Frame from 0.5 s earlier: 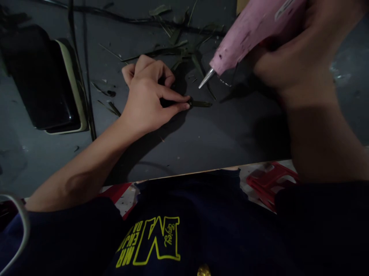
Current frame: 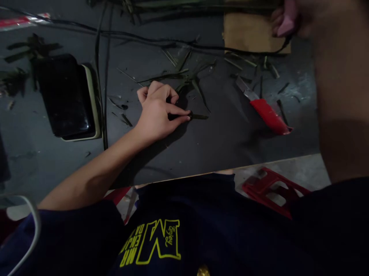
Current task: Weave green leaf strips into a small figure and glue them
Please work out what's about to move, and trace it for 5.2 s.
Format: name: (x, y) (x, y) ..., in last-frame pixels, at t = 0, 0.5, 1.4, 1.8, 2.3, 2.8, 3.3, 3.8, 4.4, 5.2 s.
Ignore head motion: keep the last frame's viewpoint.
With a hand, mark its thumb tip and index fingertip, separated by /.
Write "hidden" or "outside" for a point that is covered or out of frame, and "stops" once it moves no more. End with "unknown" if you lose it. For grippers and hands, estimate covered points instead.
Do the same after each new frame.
pink hot glue gun: (290, 14) (269, 17) (269, 17) hidden hidden hidden hidden hidden hidden hidden
right hand: outside/(271, 12) (227, 45)/(212, 77) (211, 113)/(195, 114) (204, 111)/(194, 117) (201, 118)/(191, 111) (200, 98)/(194, 105) (197, 109)/(192, 109) (199, 105)/(195, 111) (192, 109)/(190, 110) (191, 103)/(191, 107)

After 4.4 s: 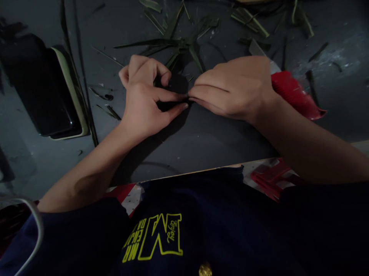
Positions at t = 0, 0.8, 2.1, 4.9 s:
left hand: (189, 100)/(186, 99) (189, 101)/(179, 102) (200, 105)/(180, 101) (196, 96)/(186, 103)
right hand: (188, 93)/(188, 95) (188, 85)/(189, 91) (188, 92)/(188, 92) (193, 90)/(193, 96)

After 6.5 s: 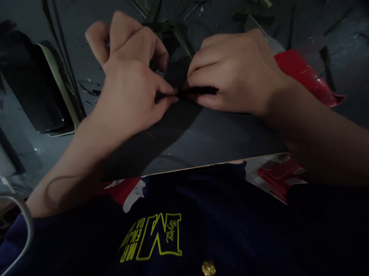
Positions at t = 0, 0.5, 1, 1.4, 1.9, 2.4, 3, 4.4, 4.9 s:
right hand: (187, 88)/(185, 88) (191, 84)/(185, 85) (187, 95)/(183, 89) (192, 91)/(186, 93) (199, 102)/(184, 102) (189, 96)/(190, 87) (184, 95)/(191, 86) (188, 97)/(193, 82) (187, 97)/(185, 94)

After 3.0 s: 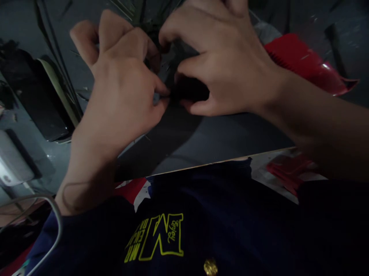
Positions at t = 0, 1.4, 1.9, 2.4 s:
left hand: (169, 92)/(172, 97) (168, 99)/(164, 94) (169, 102)/(161, 96) (167, 93)/(165, 95)
right hand: (174, 95)/(183, 85) (183, 96)/(185, 80) (178, 96)/(177, 94) (162, 96)/(166, 84)

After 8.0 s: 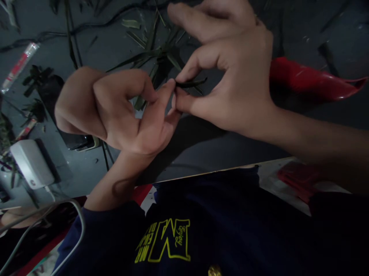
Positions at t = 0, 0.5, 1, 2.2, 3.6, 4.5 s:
small folded green leaf piece: (188, 84) (182, 86) (176, 88) (180, 114) (185, 99) (182, 94)

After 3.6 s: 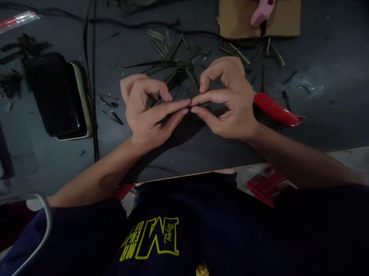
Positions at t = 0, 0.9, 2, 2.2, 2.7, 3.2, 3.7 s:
left hand: (183, 112)/(177, 100) (186, 102)/(175, 99) (189, 107)/(173, 98) (188, 106)/(173, 97) (190, 105)/(174, 99) (185, 101)/(171, 97) (185, 105)/(168, 97)
right hand: (193, 108)/(189, 107) (191, 102)/(190, 103) (194, 102)/(193, 102) (194, 102)/(191, 101) (194, 102)/(191, 102) (191, 106)/(191, 99) (194, 106)/(193, 103)

